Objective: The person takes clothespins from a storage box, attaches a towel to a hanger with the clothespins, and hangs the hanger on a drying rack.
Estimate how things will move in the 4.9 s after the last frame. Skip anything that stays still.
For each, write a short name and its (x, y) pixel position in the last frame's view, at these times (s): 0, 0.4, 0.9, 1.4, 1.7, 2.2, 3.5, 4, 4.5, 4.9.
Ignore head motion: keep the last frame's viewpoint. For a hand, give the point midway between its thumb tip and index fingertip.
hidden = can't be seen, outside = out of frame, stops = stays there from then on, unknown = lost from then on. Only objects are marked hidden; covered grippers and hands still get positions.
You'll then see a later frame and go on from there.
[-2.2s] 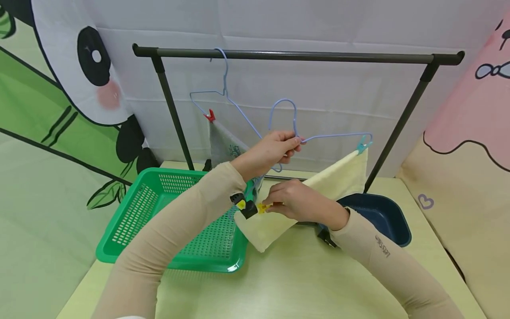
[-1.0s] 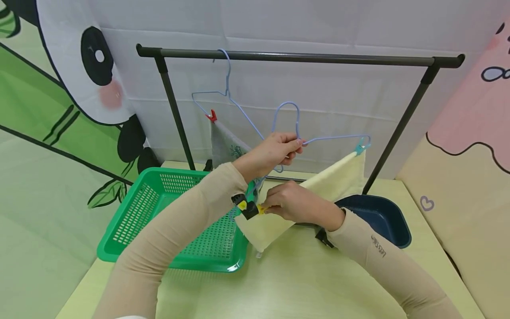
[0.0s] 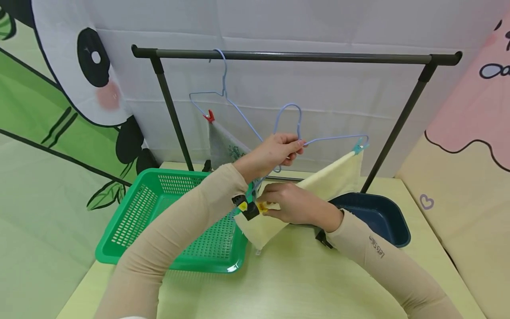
blue wire hanger: (305, 144) (304, 143) (303, 142) (303, 142) (303, 144) (303, 147) (312, 151) (319, 147) (338, 126) (354, 114)
pale yellow towel: (320, 185) (319, 185) (317, 185) (317, 182) (282, 212) (297, 200) (308, 202) (315, 200) (331, 193) (347, 185)
yellow clothespin: (262, 207) (263, 207) (262, 207) (259, 204) (258, 205) (257, 206) (261, 208) (266, 203) (278, 187) (290, 174)
left hand: (297, 148) (296, 146) (295, 146) (294, 148) (293, 150) (294, 153) (303, 155) (306, 157) (314, 145) (325, 133)
right hand: (255, 210) (256, 210) (256, 208) (266, 208) (276, 204) (302, 178) (328, 149) (341, 147) (362, 130) (384, 118)

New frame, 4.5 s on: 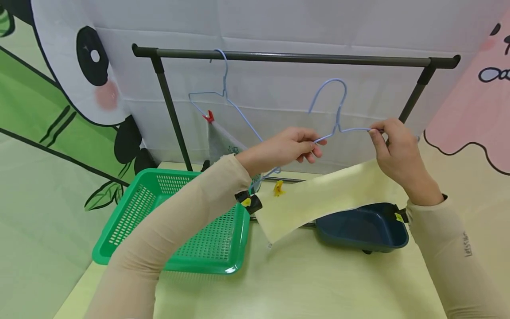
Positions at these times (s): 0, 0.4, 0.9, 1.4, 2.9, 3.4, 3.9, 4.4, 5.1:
blue wire hanger: (338, 127) (354, 115) (377, 99) (389, 94) (328, 82) (321, 83) (313, 91) (308, 95) (296, 95)
pale yellow towel: (331, 193) (347, 185) (362, 176) (368, 175) (330, 157) (327, 157) (319, 162) (314, 167) (306, 167)
yellow clothespin: (278, 188) (290, 175) (307, 164) (315, 153) (272, 127) (268, 127) (263, 130) (259, 131) hidden
left hand: (314, 145) (326, 134) (338, 123) (342, 119) (292, 93) (287, 94) (280, 104) (275, 106) (269, 104)
right hand: (362, 131) (384, 119) (409, 105) (425, 103) (353, 100) (347, 102) (338, 111) (333, 117) (320, 118)

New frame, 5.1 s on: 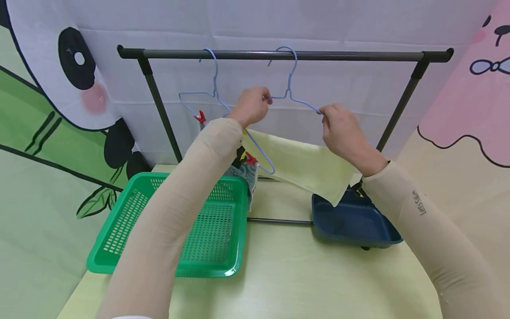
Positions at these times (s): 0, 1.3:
pale yellow towel: (301, 166) (290, 171)
right hand: (314, 116) (303, 132)

